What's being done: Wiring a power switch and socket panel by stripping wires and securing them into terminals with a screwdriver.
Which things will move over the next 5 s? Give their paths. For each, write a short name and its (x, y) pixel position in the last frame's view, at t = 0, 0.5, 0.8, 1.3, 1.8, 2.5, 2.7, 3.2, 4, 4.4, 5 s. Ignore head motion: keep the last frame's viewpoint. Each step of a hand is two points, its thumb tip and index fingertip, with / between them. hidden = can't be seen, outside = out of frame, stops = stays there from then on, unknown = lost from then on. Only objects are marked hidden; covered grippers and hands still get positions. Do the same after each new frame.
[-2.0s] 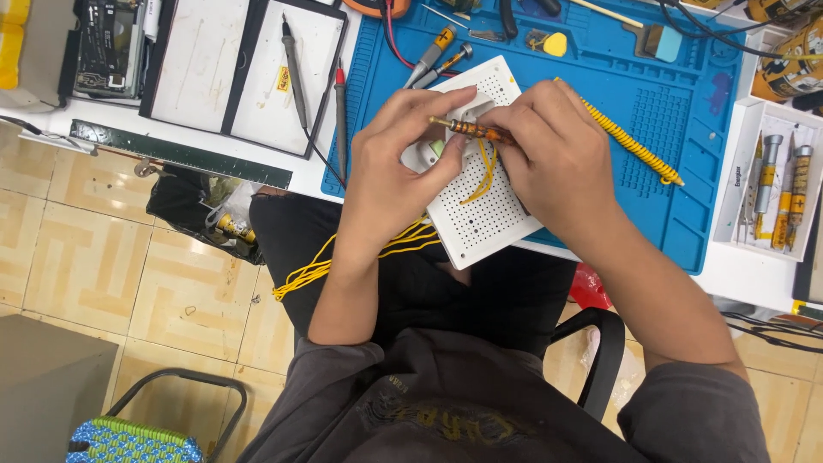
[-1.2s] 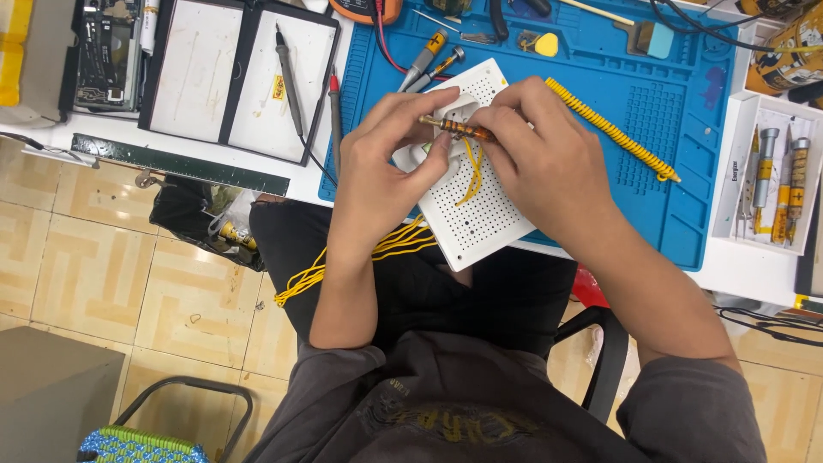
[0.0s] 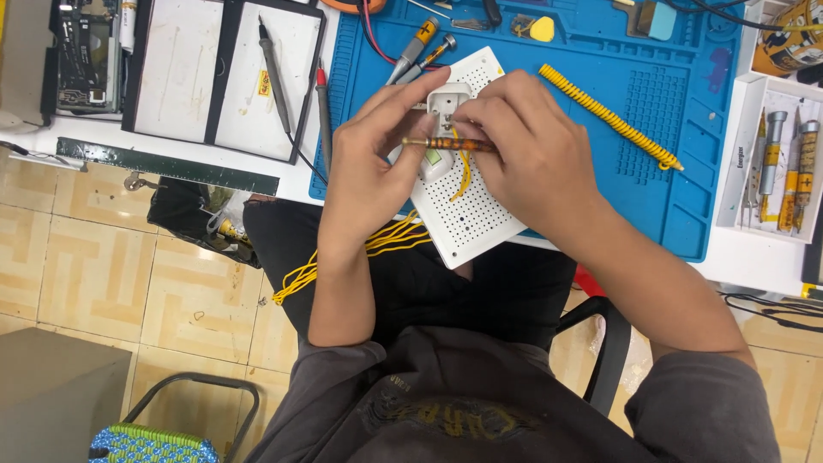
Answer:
orange patterned precision screwdriver: (468, 144) (506, 131) (494, 130) (492, 130) (497, 123) (550, 131) (552, 118) (535, 143) (543, 147) (525, 148) (534, 154)
small white power switch: (447, 111) (440, 114) (442, 114) (443, 118) (443, 128) (436, 123) (437, 124) (438, 124) (444, 130) stops
left hand: (432, 122)/(441, 75) (427, 124)/(437, 79) (428, 123)/(437, 77) (431, 129)/(439, 80) (428, 146)/(437, 95) (421, 141)/(432, 85) (423, 141)/(432, 84) (422, 139)/(431, 84) (432, 146)/(441, 91) (433, 142)/(441, 89) (431, 136)/(442, 89)
right hand: (474, 123)/(468, 119) (462, 137)/(481, 106) (456, 141)/(482, 107) (459, 138)/(484, 104) (460, 143)/(482, 107) (496, 142)/(476, 125) (500, 128)/(486, 113) (487, 146)/(469, 133) (476, 150)/(507, 134) (492, 164)/(472, 134) (494, 160)/(505, 139)

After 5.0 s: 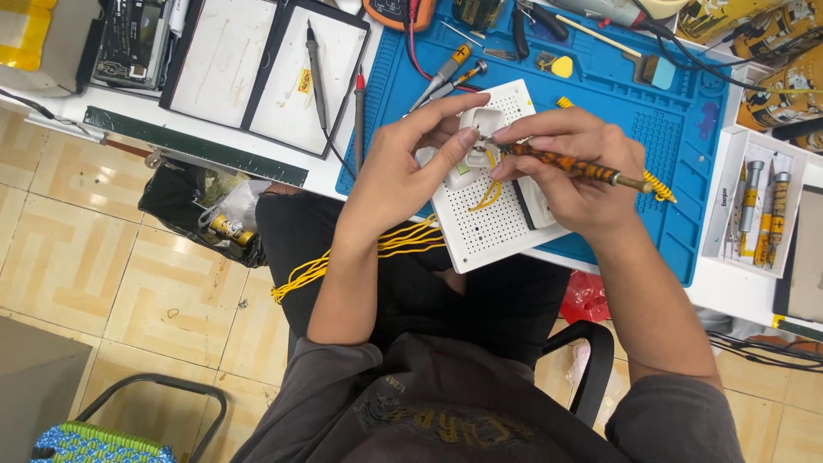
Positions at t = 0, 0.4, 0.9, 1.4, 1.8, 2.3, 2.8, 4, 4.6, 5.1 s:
orange patterned precision screwdriver: (566, 163) (563, 154) (567, 151) (558, 166) (556, 165) (537, 129) (537, 130) (587, 108) (558, 173) (563, 171)
small white power switch: (481, 134) (477, 134) (482, 139) (487, 142) (489, 142) (485, 134) (440, 117) (463, 131) (464, 132) (473, 134)
left hand: (471, 139)/(484, 99) (481, 171)/(486, 95) (479, 171)/(488, 107) (487, 175)/(497, 112) (487, 177)/(500, 112) (483, 162)/(491, 112) (448, 147)/(440, 90) (466, 160)/(469, 111) (471, 164)/(468, 108) (477, 165)/(478, 111)
right hand: (527, 166)/(540, 148) (528, 159)/(517, 140) (515, 154)/(515, 139) (503, 174)/(518, 148) (500, 165)/(524, 141) (516, 122)/(526, 115) (503, 141)/(530, 111) (561, 107)/(531, 108) (511, 179)/(509, 151) (507, 177)/(520, 146)

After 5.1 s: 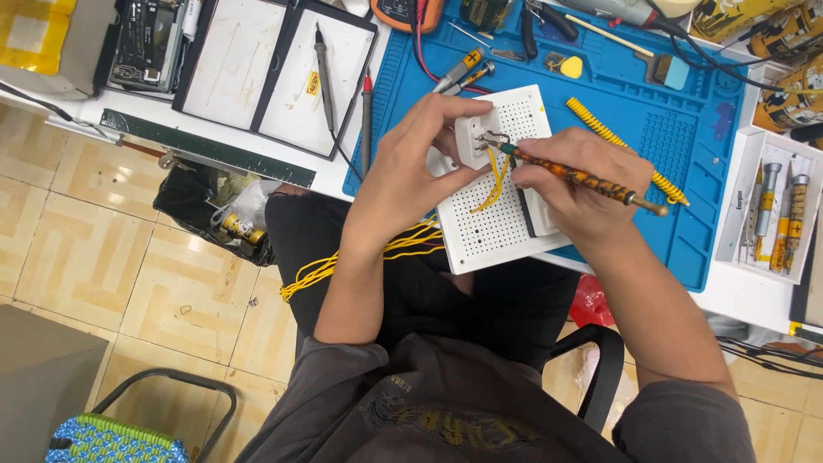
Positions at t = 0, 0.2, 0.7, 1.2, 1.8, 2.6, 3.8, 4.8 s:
orange patterned precision screwdriver: (570, 175) (570, 159) (574, 129) (559, 130) (540, 125) (534, 100) (594, 83) (608, 72)
small white power switch: (478, 138) (472, 134) (483, 141) (482, 140) (478, 135) (477, 140) (475, 129) (471, 112)
right hand: (513, 180)/(526, 149) (522, 160)/(520, 143) (529, 138)/(622, 100) (531, 139)/(618, 121) (511, 143)/(614, 88) (507, 119)/(583, 54) (561, 91)/(559, 76) (619, 61)/(593, 66)

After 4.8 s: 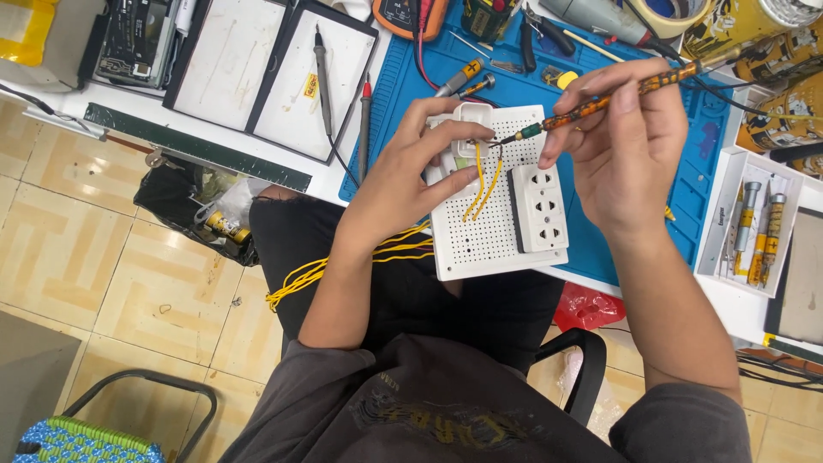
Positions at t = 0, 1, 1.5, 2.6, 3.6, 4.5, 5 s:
orange patterned precision screwdriver: (610, 99) (580, 117) (587, 132) (576, 130) (560, 87) (642, 111) (592, 135)
small white power switch: (472, 127) (511, 131) (511, 131) (511, 131) (511, 131) (469, 142) (469, 144)
left hand: (474, 172)/(486, 139) (481, 167)/(473, 169) (487, 173)/(481, 175) (483, 164)/(479, 168) (474, 144)/(481, 125) (471, 176)/(464, 125) (472, 178)/(459, 128)
right hand: (620, 90)/(595, 92) (571, 126)/(569, 103) (595, 129)/(602, 119) (535, 141)/(522, 133) (532, 103)/(556, 129) (675, 105)/(595, 102) (580, 140)/(563, 125)

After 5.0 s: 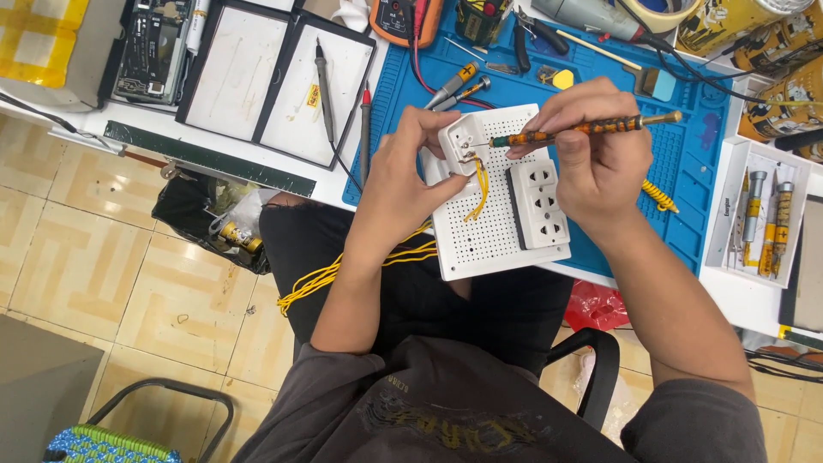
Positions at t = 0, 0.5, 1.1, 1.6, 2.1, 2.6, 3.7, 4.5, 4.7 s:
orange patterned precision screwdriver: (579, 129) (558, 137) (557, 127) (553, 132) (558, 121) (568, 121) (574, 128) stops
right hand: (566, 133)/(552, 120) (541, 142)/(583, 72) (557, 121)/(629, 75) (546, 146)/(620, 98) (569, 122)/(644, 63) (560, 128)/(653, 64) (556, 132)/(641, 85) (555, 139)/(600, 129) (549, 134)/(575, 105)

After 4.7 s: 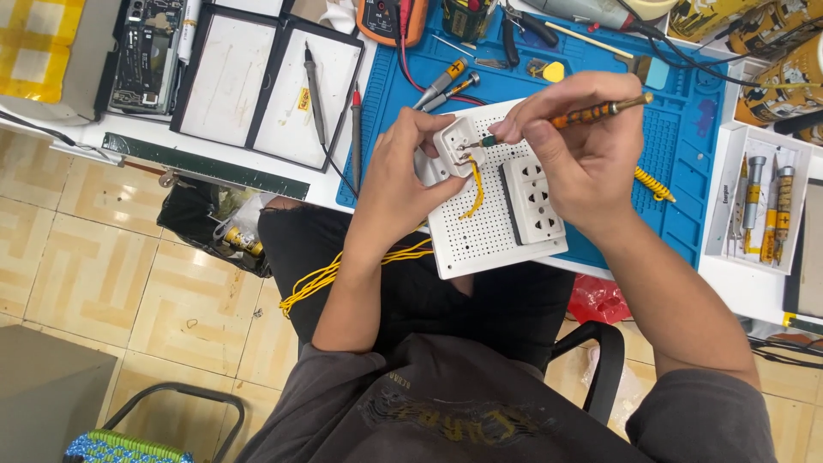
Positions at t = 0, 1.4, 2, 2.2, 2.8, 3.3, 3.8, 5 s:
orange patterned precision screwdriver: (561, 121) (518, 149) (523, 155) (524, 152) (515, 156) (516, 147) stops
left hand: (467, 179)/(447, 132) (462, 177)/(453, 121) (469, 181)/(459, 121) (471, 176)/(454, 114) (455, 174)/(454, 154) (453, 173)/(453, 156) (455, 170)/(459, 162) (456, 171)/(460, 164)
right hand: (531, 127)/(556, 96) (479, 140)/(478, 138) (475, 150)/(470, 144) (475, 149)/(474, 143) (475, 153)/(473, 144) (482, 149)/(478, 111) (482, 152)/(471, 113) (487, 141)/(475, 115)

